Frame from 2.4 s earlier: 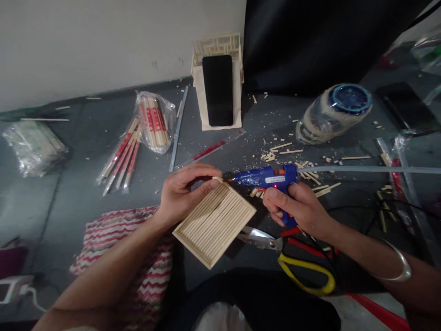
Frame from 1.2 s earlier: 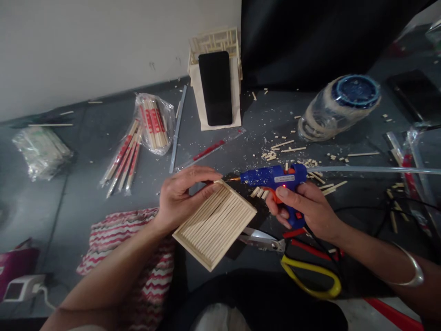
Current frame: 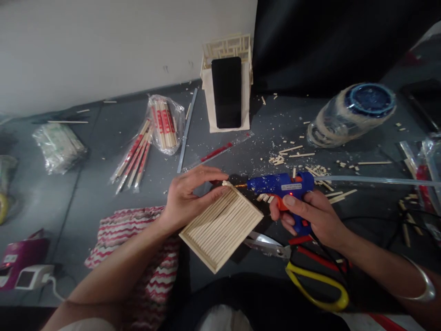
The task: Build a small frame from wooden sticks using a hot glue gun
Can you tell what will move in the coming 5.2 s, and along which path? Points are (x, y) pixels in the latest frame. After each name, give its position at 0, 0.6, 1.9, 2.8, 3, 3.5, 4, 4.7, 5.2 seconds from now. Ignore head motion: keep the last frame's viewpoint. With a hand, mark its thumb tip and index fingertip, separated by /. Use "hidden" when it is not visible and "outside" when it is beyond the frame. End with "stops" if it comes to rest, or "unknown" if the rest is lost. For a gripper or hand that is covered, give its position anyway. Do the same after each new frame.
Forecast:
blue hot glue gun: (290, 184) (289, 185) (296, 216) (307, 246) (319, 215) (309, 196) (296, 193) (263, 212) (283, 208)
wooden stick frame: (221, 227) (221, 228) (224, 225) (228, 226) (232, 225) (236, 212) (259, 199) (250, 203) (250, 202)
left hand: (227, 187)/(229, 181) (228, 187)/(233, 182) (219, 173)/(232, 174) (217, 202)/(243, 181) (221, 207)/(240, 192) (220, 187)/(229, 170) (223, 188)/(233, 168) (226, 177)/(240, 147) (216, 133)/(207, 145)
right hand: (281, 197)/(276, 217) (279, 196)/(275, 214) (279, 231)/(272, 218) (274, 245)/(281, 230) (295, 227)/(285, 226) (289, 208)/(275, 212) (276, 208)/(271, 207) (255, 219)/(249, 203) (266, 219)/(272, 201)

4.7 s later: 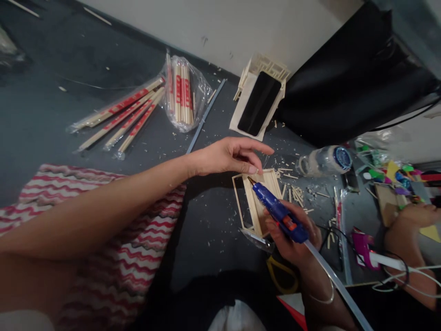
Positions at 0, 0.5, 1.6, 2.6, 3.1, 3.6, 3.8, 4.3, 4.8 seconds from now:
blue hot glue gun: (281, 212) (291, 212) (282, 209) (279, 206) (279, 205) (279, 204) (280, 204) (289, 207) (290, 208)
left hand: (260, 176)/(274, 156) (258, 136)/(242, 142) (260, 173)/(276, 135) (260, 167)/(269, 140) (260, 166)/(269, 144) (261, 168)/(271, 146) (261, 169)/(271, 147) (262, 173)/(274, 151) (263, 176)/(276, 155)
right hand: (268, 217)/(271, 203) (274, 219)/(281, 205) (268, 216)/(273, 202) (267, 212)/(269, 199) (267, 212)/(269, 200) (267, 211)/(269, 198) (268, 211)/(271, 198) (274, 215)/(276, 206) (275, 216)/(277, 206)

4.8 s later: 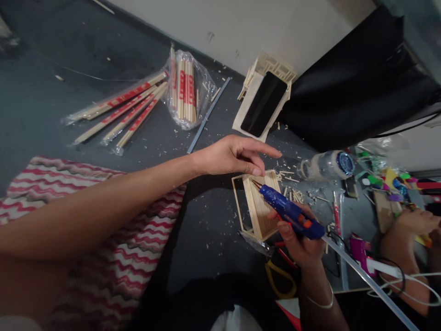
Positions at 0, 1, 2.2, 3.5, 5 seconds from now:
blue hot glue gun: (293, 212) (294, 213) (318, 190) (293, 181) (293, 181)
wooden stick frame: (260, 206) (263, 205) (265, 204) (277, 218) (273, 217)
left hand: (266, 179)/(280, 158) (255, 183)/(276, 159) (236, 185)/(262, 157) (257, 204)/(282, 195) (259, 203)/(284, 194)
right hand: (276, 219)/(278, 210) (278, 222)/(282, 208) (301, 194)/(314, 186) (271, 214)/(277, 206) (270, 202)/(268, 200)

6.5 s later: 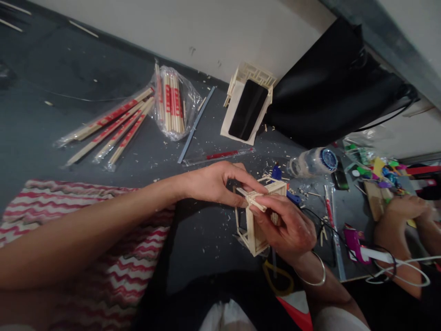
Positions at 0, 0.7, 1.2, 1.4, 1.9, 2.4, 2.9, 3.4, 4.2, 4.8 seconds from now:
wooden stick frame: (260, 217) (260, 217) (266, 215) (266, 216) (277, 224) (276, 226) (274, 226) (273, 226) (276, 227) (275, 216)
left hand: (247, 207)/(268, 194) (249, 206)/(269, 194) (243, 195)/(255, 183) (243, 192)/(254, 182) (245, 205)/(259, 191) (247, 211)/(265, 198) (248, 212)/(268, 198) (249, 213)/(267, 199) (246, 209)/(263, 196) (247, 185)/(249, 172)
right hand: (254, 205)/(253, 203) (255, 204)/(250, 200) (279, 198)/(272, 195) (270, 187)/(262, 186) (261, 205)/(256, 194) (257, 209)/(253, 207) (256, 209)/(256, 210) (255, 209)/(250, 208) (272, 216)/(272, 195) (285, 173)/(278, 182)

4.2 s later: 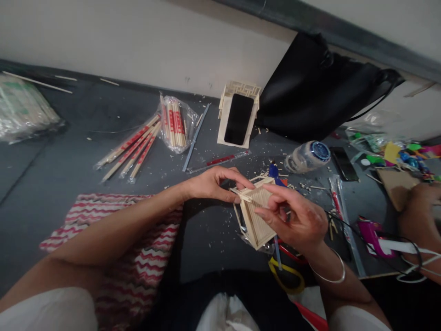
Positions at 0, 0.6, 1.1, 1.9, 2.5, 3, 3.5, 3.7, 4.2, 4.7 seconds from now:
wooden stick frame: (259, 212) (254, 198) (252, 188) (242, 232) (238, 253) (227, 219) (227, 199) (231, 198) stops
left hand: (240, 203)/(254, 190) (239, 183)/(241, 171) (240, 172)/(236, 159) (249, 201)/(244, 156) (249, 210)/(252, 166) (239, 183)/(235, 159) (227, 170)/(221, 158) (211, 152)/(209, 160) (223, 167)/(204, 202) (270, 214)/(253, 211)
right hand: (257, 204)/(256, 187) (275, 168)/(273, 178) (257, 175)/(256, 166) (303, 208)/(312, 184) (262, 222)/(263, 207) (252, 198)/(252, 176) (246, 181)/(241, 178) (247, 181)/(243, 176) (263, 180)/(255, 183) (298, 226)/(293, 232)

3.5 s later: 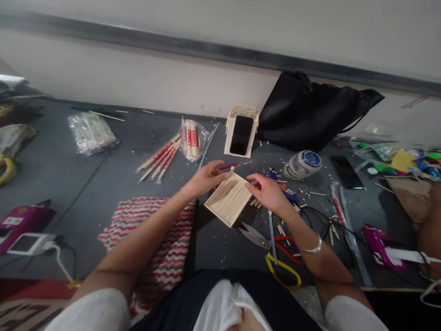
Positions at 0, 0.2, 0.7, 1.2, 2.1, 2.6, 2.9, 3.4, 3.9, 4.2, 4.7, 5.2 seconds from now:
left hand: (229, 174)/(226, 165) (217, 159)/(216, 166) (221, 167)/(208, 191) (251, 198)/(244, 201) (231, 173)/(230, 178) (215, 154)/(208, 167) (232, 166)/(223, 176) (228, 164)/(224, 175) (230, 165)/(224, 175) (225, 162)/(221, 166) (247, 199)/(251, 192) (233, 194)/(229, 196)
right hand: (246, 185)/(243, 182) (247, 185)/(245, 181) (255, 180)/(250, 184) (270, 206)/(265, 209) (243, 180)/(239, 181) (238, 178)/(238, 176) (235, 176)/(238, 178) (236, 174)/(238, 178) (242, 174)/(242, 183) (280, 177)/(276, 186) (276, 209)/(271, 218) (264, 179)/(264, 182)

